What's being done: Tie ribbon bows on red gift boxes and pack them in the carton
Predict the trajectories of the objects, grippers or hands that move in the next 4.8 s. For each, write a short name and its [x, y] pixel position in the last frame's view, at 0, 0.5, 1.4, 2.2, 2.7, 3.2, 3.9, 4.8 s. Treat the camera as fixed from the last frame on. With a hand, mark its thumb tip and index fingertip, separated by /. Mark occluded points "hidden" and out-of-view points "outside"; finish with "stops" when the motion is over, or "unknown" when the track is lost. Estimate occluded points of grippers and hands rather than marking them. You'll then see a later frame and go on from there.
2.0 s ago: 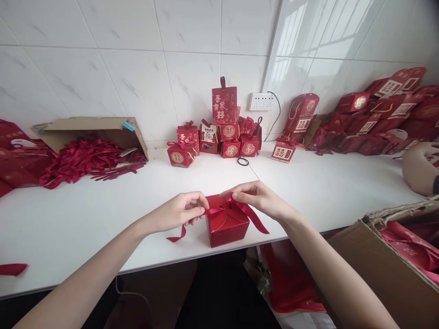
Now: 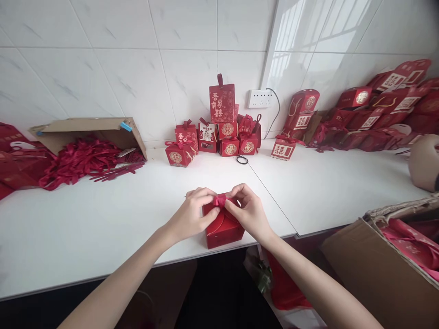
left hand: [218, 207]/[220, 211] [222, 202]/[220, 205] [220, 198]/[218, 207] [203, 215]/[203, 221] [210, 208]/[201, 224] [208, 208]/[199, 223] [207, 211]/[197, 225] [208, 190]/[205, 199]
right hand: [225, 201]/[232, 198] [225, 201]/[228, 201] [224, 215]/[222, 213] [249, 213]/[240, 215] [229, 212]/[248, 224] [231, 210]/[241, 219] [243, 210]/[251, 218] [232, 183]/[235, 192]

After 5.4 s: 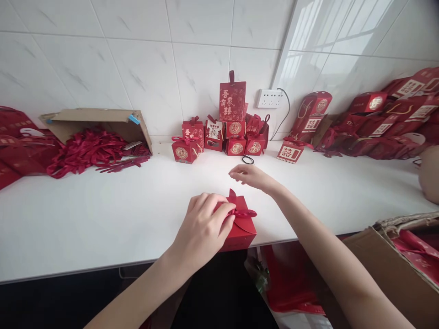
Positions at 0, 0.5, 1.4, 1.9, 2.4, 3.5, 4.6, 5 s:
square red gift box with ribbon: [237, 224] [235, 227] [236, 226] [232, 225] [235, 226] [236, 227] [237, 235] [245, 238]
left hand: [229, 213]/[235, 211] [220, 214]/[226, 210] [228, 213]/[233, 219] [219, 216]/[207, 231] [220, 213]/[207, 228] [218, 219]/[209, 231] [218, 216]/[221, 217] [243, 223]/[243, 222]
right hand: [228, 176]/[228, 178] [211, 204]/[213, 207] [215, 185]/[220, 189] [243, 225]/[255, 228] [244, 210]/[259, 227] [253, 216]/[266, 226] [222, 210]/[227, 208] [221, 201]/[224, 195]

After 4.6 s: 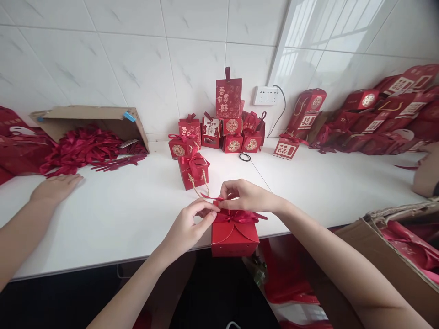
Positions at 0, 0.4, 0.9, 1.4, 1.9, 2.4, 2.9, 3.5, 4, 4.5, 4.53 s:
square red gift box with ribbon: [234, 229] [242, 232] [242, 231] [243, 232] [243, 232] [245, 232] [241, 229] [239, 227] [242, 227] [216, 216] [213, 218]
left hand: [215, 212]/[219, 212] [239, 218]/[240, 217] [239, 221]/[240, 223] [237, 219]/[247, 211] [239, 220]/[250, 224] [241, 219]/[255, 215] [237, 218]/[244, 201] [221, 210]/[210, 225] [218, 214]/[211, 227] [193, 192]/[185, 186] [189, 192]/[184, 186]
right hand: [219, 205]/[224, 203] [218, 197]/[221, 192] [262, 209]/[271, 237] [233, 197]/[237, 202] [232, 199]/[238, 206] [252, 214]/[270, 237] [257, 220]/[266, 237] [257, 219]/[267, 234] [263, 215]/[269, 232] [253, 256]/[242, 251] [253, 262]/[242, 259]

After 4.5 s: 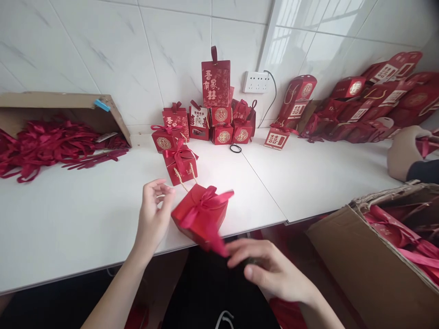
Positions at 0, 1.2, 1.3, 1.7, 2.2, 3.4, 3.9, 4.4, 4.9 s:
square red gift box with ribbon: [201, 216] [257, 223] [266, 225] [331, 263] outside outside hidden hidden hidden
red gift box with gold rope handles: [181, 164] [181, 164] [181, 164] [181, 164] [181, 164] [181, 164] [181, 164] [181, 164] [189, 173]
left hand: [173, 189]/[168, 183] [264, 266]/[269, 280] [276, 273]/[282, 288] [323, 282]/[333, 305] [397, 256]/[407, 246] [409, 277]/[428, 271] [385, 282]/[421, 264] [168, 143]/[160, 132] [183, 167]/[179, 155]
right hand: [243, 260]/[233, 257] [262, 244]/[289, 200] [269, 248]/[302, 204] [324, 287]/[387, 238] unknown

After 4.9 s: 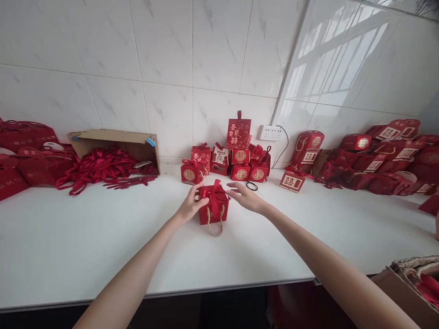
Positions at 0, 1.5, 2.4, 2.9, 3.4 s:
red gift box with gold rope handles: [213, 204] [227, 215] [225, 209] [225, 210] [236, 206]
left hand: [209, 197]/[205, 186] [218, 201]/[213, 195] [212, 197]/[205, 207] [214, 196]/[206, 206] [223, 202]/[222, 204]
right hand: [226, 190]/[225, 187] [233, 203]/[243, 214] [235, 200]/[245, 209] [242, 191]/[238, 200] [241, 227]/[252, 188]

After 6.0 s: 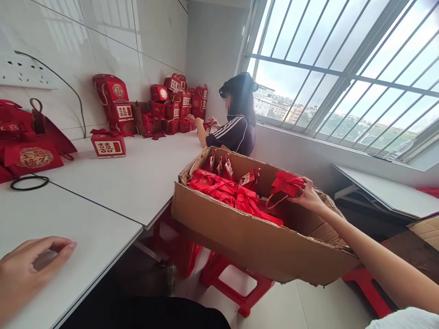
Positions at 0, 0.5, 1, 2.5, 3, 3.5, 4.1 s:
red gift box with gold rope handles: [288, 186] [274, 212] hidden hidden hidden hidden hidden
right hand: [285, 198]/[295, 180] [270, 207]/[265, 204] unknown

